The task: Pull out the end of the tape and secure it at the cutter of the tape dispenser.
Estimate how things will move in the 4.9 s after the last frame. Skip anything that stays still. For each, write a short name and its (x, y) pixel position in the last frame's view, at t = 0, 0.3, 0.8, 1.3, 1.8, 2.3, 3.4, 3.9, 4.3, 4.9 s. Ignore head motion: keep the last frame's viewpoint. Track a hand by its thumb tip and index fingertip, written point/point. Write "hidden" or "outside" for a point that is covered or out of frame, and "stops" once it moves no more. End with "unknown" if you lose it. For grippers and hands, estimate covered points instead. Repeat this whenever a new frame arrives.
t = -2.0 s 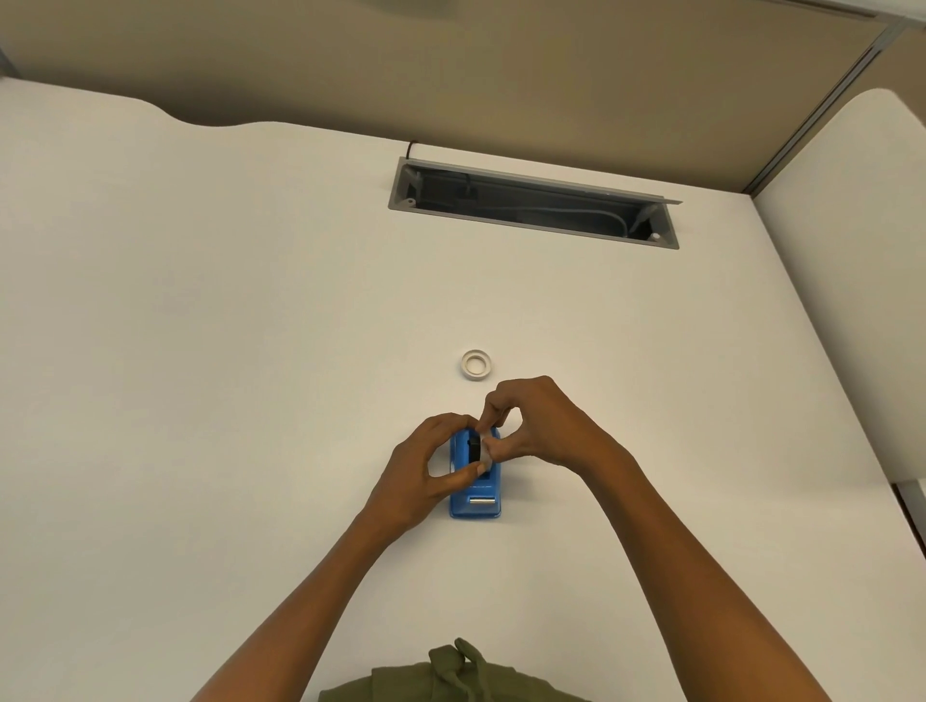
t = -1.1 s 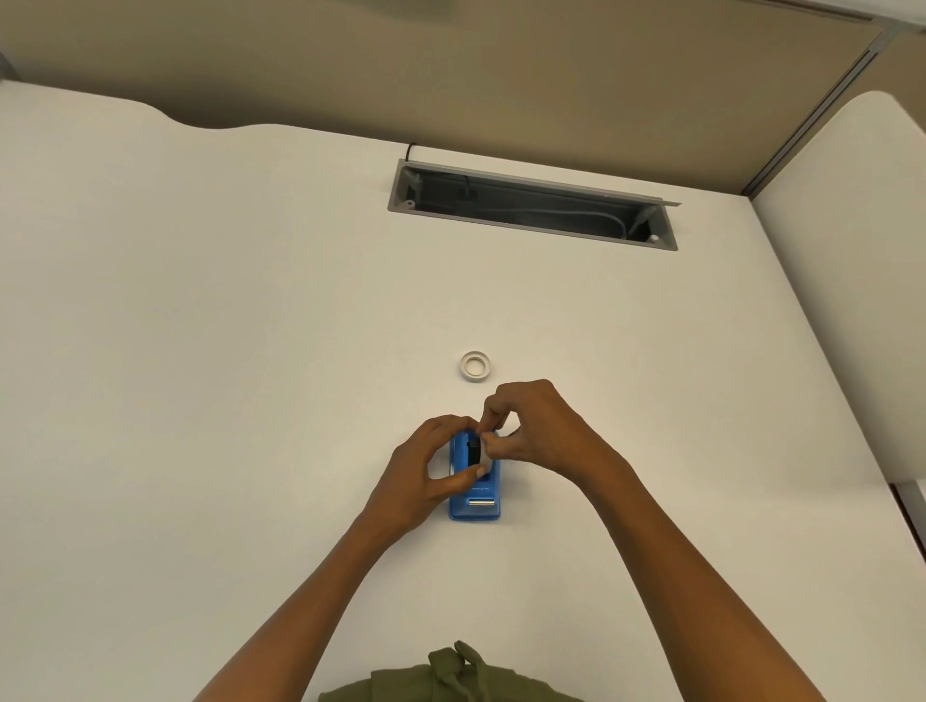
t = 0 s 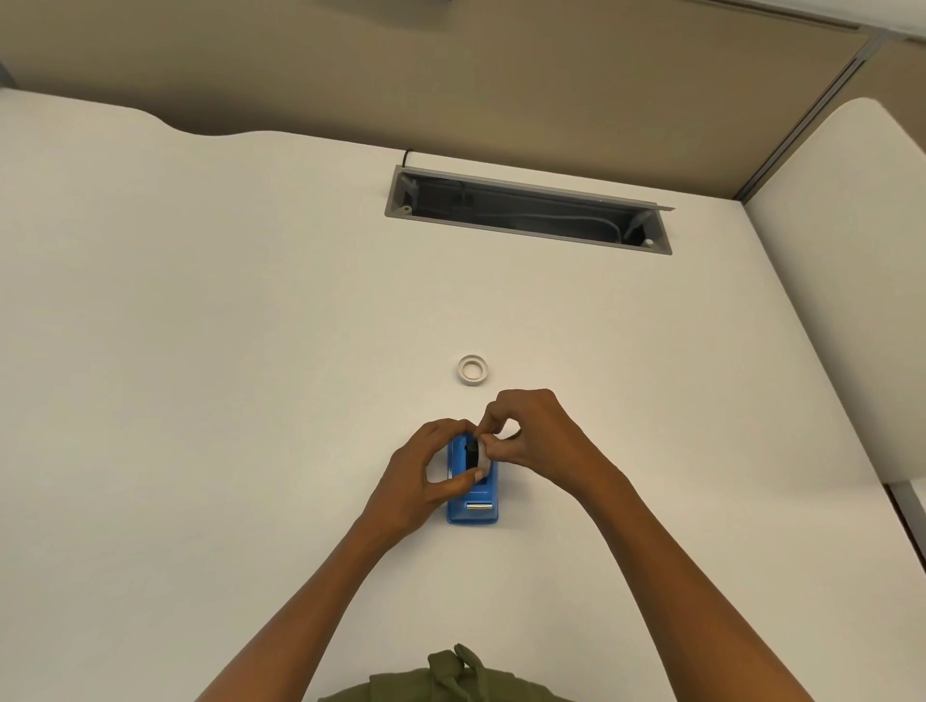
right hand: (488, 439)/(480, 438) (482, 466)/(479, 439) (480, 430)/(477, 429) (497, 445)/(475, 430) (474, 449)/(478, 434) (477, 431)/(480, 430) (482, 428)/(480, 425) (484, 438)/(481, 433) (478, 437)/(476, 434) (493, 457)/(483, 445)

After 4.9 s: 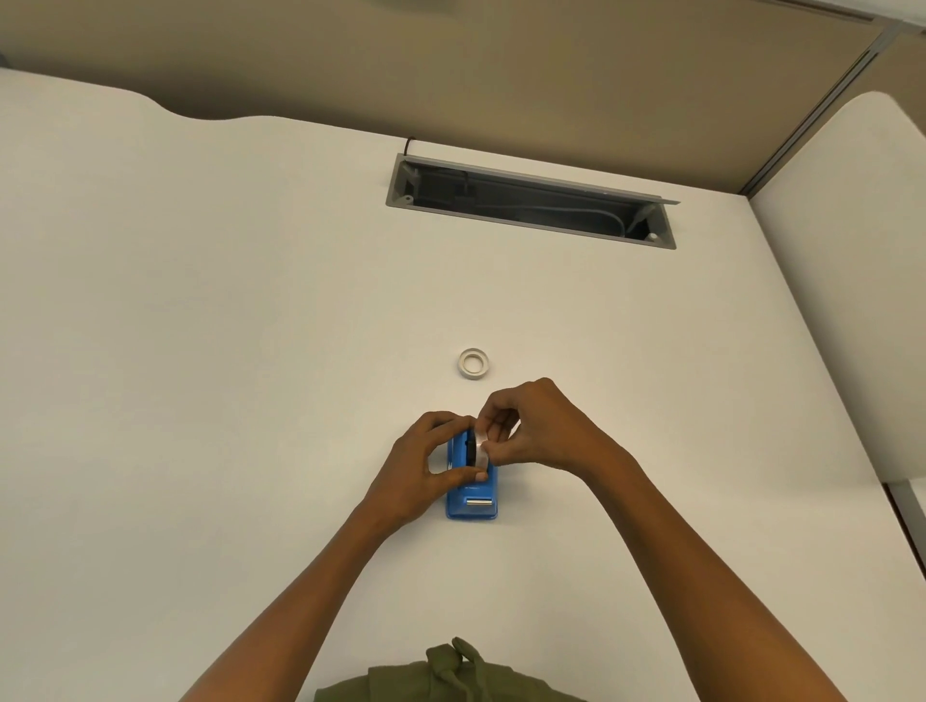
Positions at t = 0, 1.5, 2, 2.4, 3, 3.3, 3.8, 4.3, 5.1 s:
right hand: (494, 452)/(484, 440) (489, 453)/(485, 438) (495, 445)/(487, 441) (481, 448)/(486, 440) (481, 433)/(480, 433) (480, 441)/(477, 435) (481, 434)/(478, 437) (486, 428)/(483, 434) (488, 459)/(488, 437)

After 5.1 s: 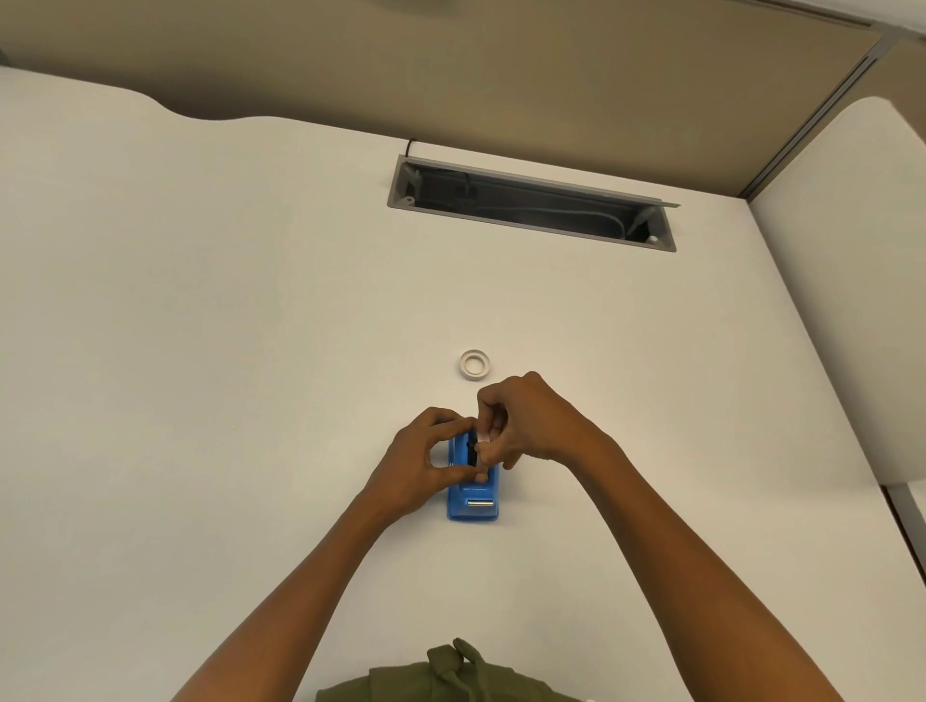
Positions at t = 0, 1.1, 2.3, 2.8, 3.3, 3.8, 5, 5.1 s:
right hand: (490, 460)/(490, 439) (486, 437)/(483, 435) (485, 443)/(480, 433) (495, 458)/(489, 443) (489, 437)/(486, 440) (480, 441)/(478, 433) (484, 431)/(485, 430) (484, 428)/(485, 429)

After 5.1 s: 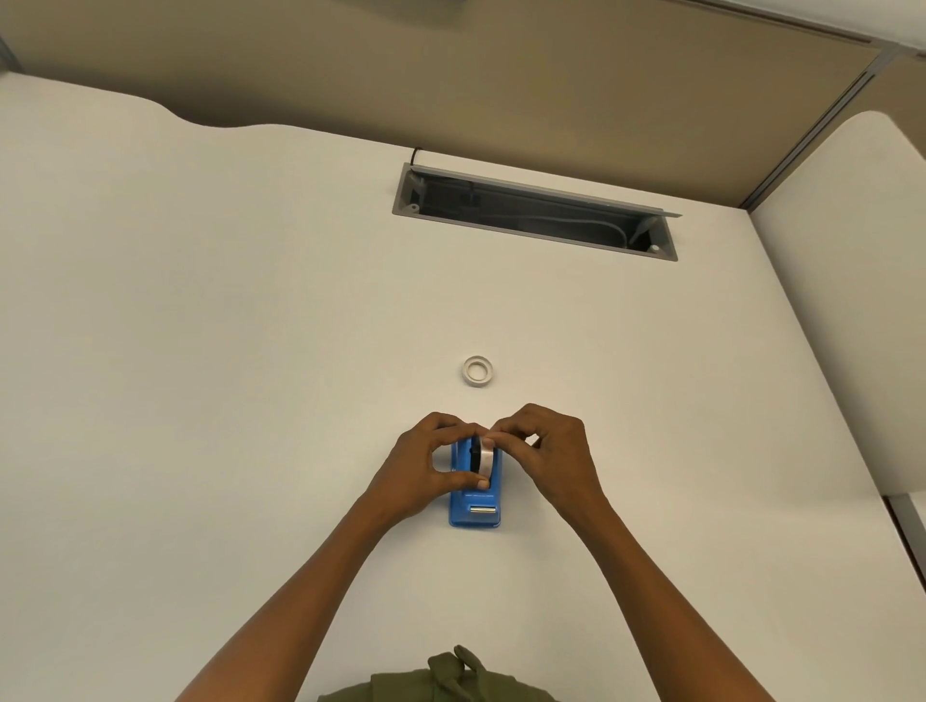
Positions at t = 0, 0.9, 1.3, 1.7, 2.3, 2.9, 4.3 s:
right hand: (487, 434)/(488, 436) (495, 432)/(493, 435) (497, 425)/(495, 428) (497, 436)/(486, 432) (483, 443)/(484, 441) (534, 414)/(512, 419) (491, 442)/(485, 438)

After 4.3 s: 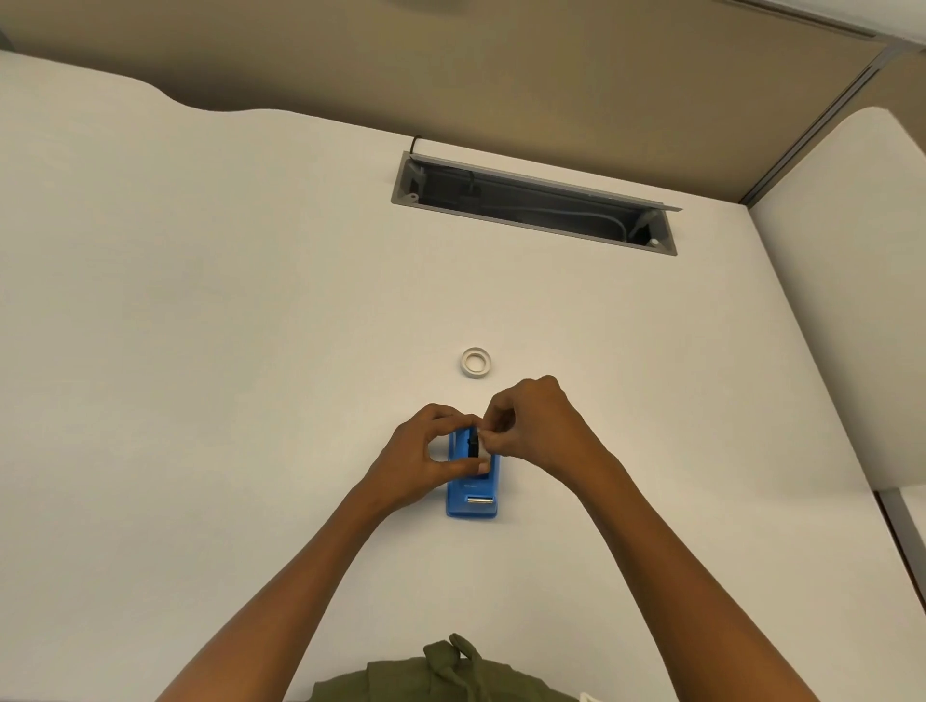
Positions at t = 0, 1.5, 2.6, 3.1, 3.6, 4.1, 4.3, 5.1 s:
left hand: (489, 461)/(484, 421) (481, 461)/(478, 420) (481, 460)/(478, 419) (483, 462)/(481, 419) (484, 460)/(480, 420) (487, 463)/(483, 421) (488, 464)/(486, 421) (486, 522)/(481, 407)
right hand: (489, 433)/(483, 429) (497, 452)/(491, 436) (497, 447)/(492, 438) (483, 457)/(490, 437) (484, 426)/(485, 433) (483, 431)/(481, 430) (485, 429)/(485, 431) (495, 453)/(498, 457)

